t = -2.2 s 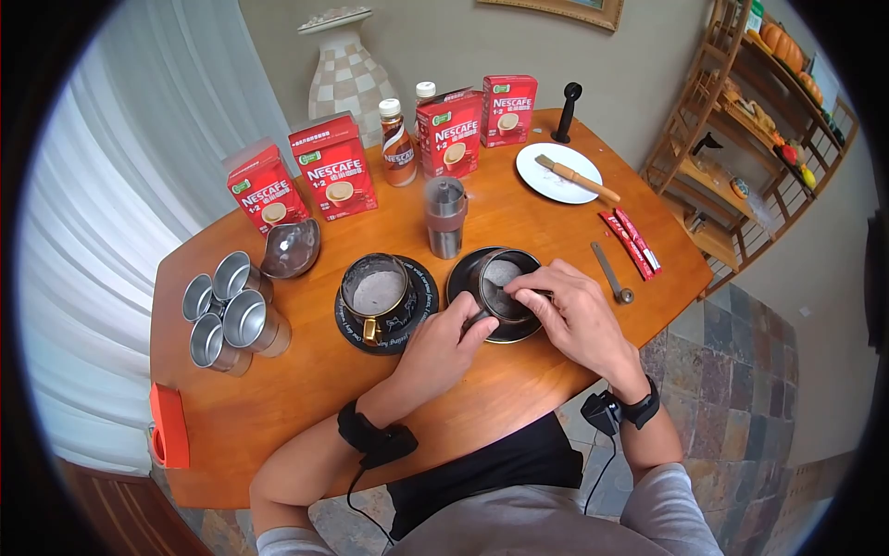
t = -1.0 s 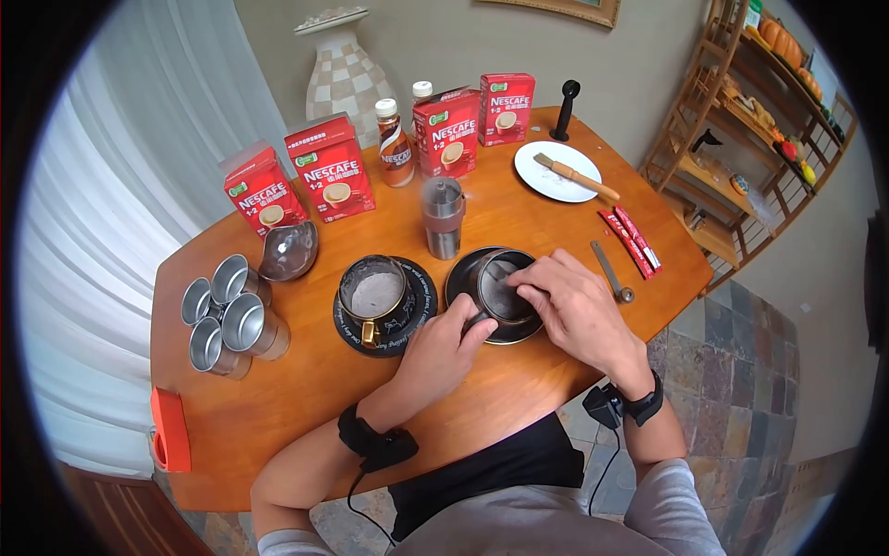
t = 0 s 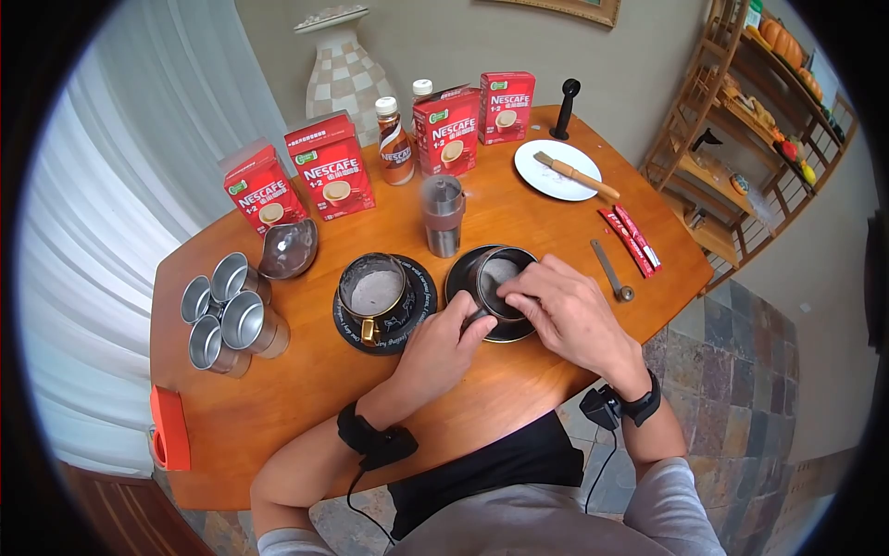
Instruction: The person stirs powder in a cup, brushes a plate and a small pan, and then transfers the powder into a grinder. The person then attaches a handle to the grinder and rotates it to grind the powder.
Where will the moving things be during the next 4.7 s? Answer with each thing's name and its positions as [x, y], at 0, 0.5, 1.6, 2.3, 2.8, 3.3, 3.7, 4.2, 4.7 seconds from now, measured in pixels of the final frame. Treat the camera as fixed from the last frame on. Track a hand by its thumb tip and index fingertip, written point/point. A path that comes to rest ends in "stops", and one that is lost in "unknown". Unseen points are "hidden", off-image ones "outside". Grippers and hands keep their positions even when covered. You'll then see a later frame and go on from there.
small dark metal spoon: [503, 295] [512, 290] [512, 310] [518, 310] [518, 313] [509, 320] [518, 293] stops
right hand: [514, 304]/[512, 296] [522, 298]/[523, 294] [514, 315]/[513, 310] [518, 318]/[515, 310] [517, 322]/[517, 314] [507, 330]/[509, 319] [523, 300]/[525, 292] [532, 293]/[534, 286] [530, 302]/[529, 291]

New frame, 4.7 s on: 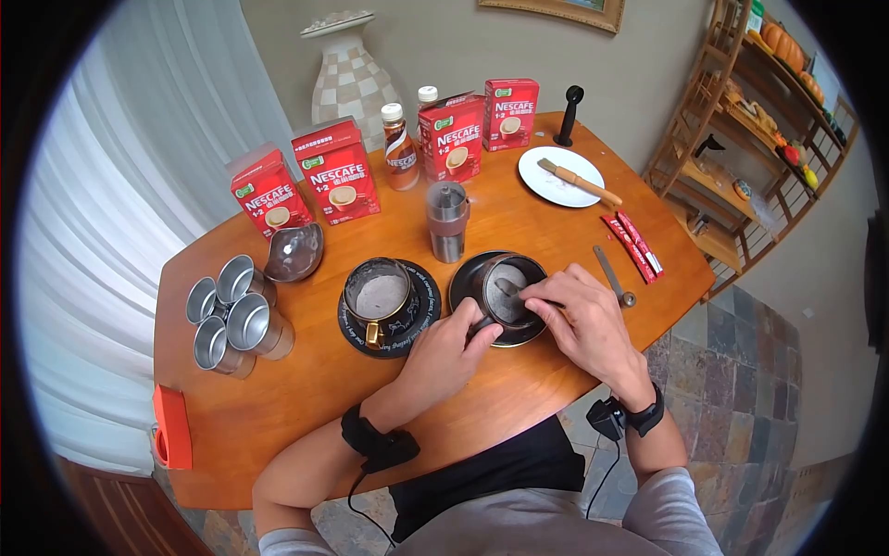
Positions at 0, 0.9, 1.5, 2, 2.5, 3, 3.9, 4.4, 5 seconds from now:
small dark metal spoon: [522, 295] [517, 315] [515, 312] [510, 322] [525, 316] [524, 302] [511, 294] [512, 301] [513, 311]
right hand: [533, 307]/[531, 297] [525, 326]/[521, 316] [522, 323]/[520, 314] [520, 330]/[518, 321] [532, 329]/[530, 315] [538, 307]/[538, 298] [521, 307]/[520, 295] [520, 312]/[518, 300] [522, 313]/[522, 306]

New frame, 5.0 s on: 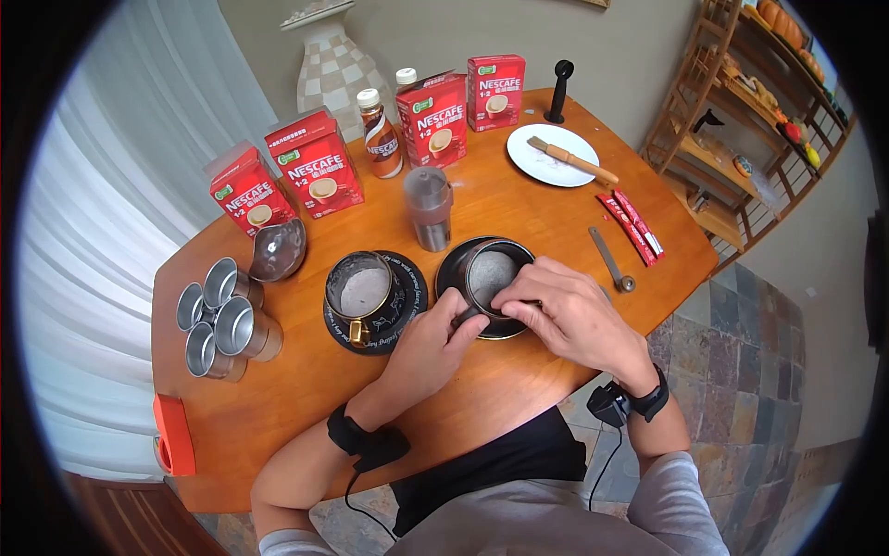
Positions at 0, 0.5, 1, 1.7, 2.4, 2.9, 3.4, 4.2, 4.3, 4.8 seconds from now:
small dark metal spoon: [500, 304] [507, 282] [508, 289] [506, 291] [508, 300] [521, 275] [510, 278] [501, 291] stops
right hand: [510, 306]/[509, 298] [518, 297]/[520, 290] [522, 296]/[523, 290] [519, 299]/[521, 293] [517, 316]/[516, 307] [533, 284]/[535, 276] [522, 289]/[525, 283] [516, 305]/[516, 297] stops

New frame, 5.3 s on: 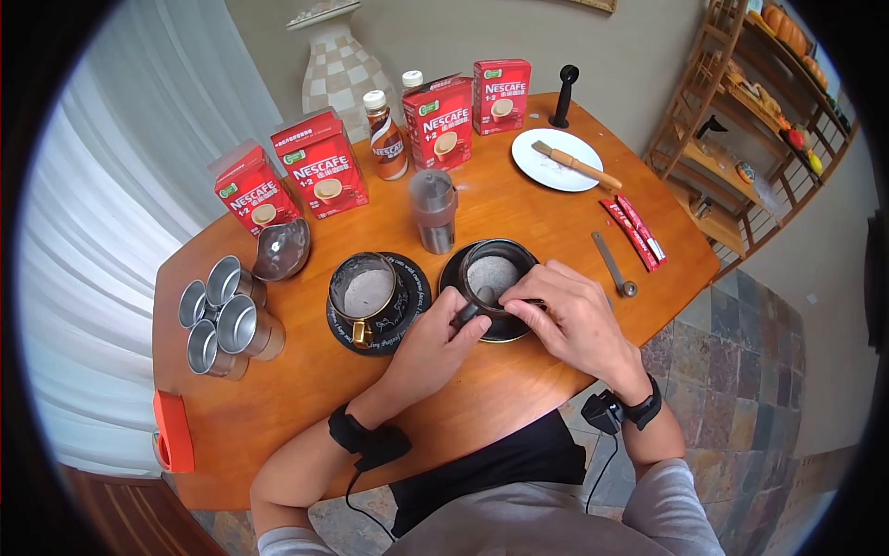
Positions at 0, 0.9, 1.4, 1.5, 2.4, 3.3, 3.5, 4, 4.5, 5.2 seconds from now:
small dark metal spoon: [504, 302] [507, 286] [507, 288] [508, 278] [512, 277] [502, 281] [499, 299] [500, 294] [499, 294] [501, 309]
right hand: [515, 308]/[514, 302] [516, 293]/[518, 287] [518, 291]/[521, 285] [519, 290]/[521, 284] [523, 287]/[519, 281] [515, 295]/[515, 290] [512, 307]/[510, 298] [515, 305]/[512, 296] [516, 303]/[513, 296] [509, 325]/[504, 308]

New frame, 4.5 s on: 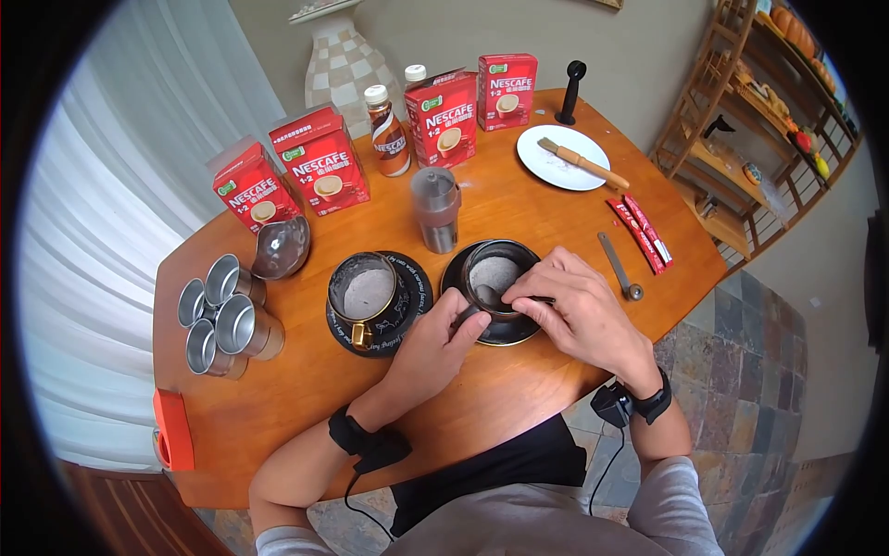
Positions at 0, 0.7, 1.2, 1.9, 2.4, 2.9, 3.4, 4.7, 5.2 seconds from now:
small dark metal spoon: [503, 297] [504, 313] [506, 292] [516, 278] [518, 279] [510, 285] [512, 283] [504, 285] [504, 289]
right hand: [520, 308]/[517, 300] [512, 329]/[507, 312] [520, 300]/[518, 288] [529, 285]/[530, 274] [532, 288]/[531, 281] [525, 295]/[524, 288] [528, 291]/[527, 283] [513, 296]/[515, 287] [514, 298]/[515, 290]

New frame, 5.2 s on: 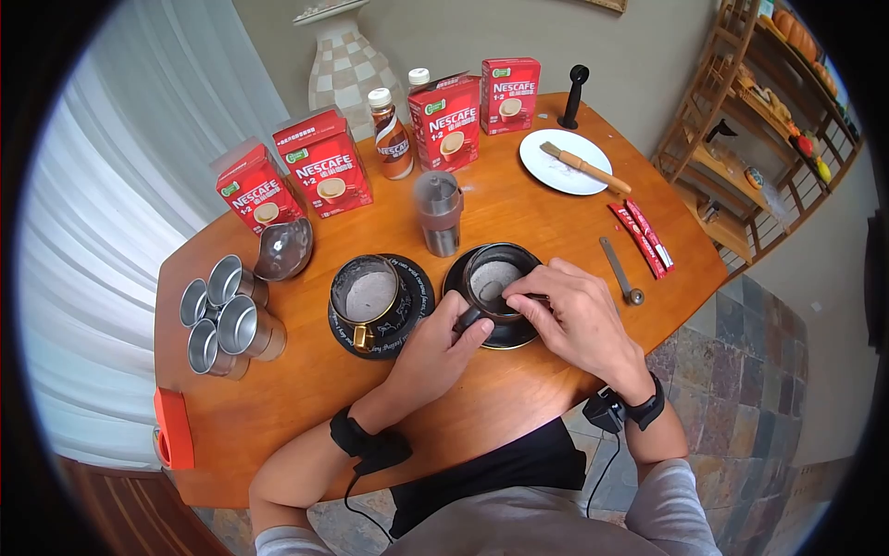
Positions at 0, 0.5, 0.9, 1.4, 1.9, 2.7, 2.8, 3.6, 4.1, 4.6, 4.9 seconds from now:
small dark metal spoon: [506, 293] [506, 289] [506, 289] [507, 297] [503, 302] [499, 297] [498, 297] [501, 285] stops

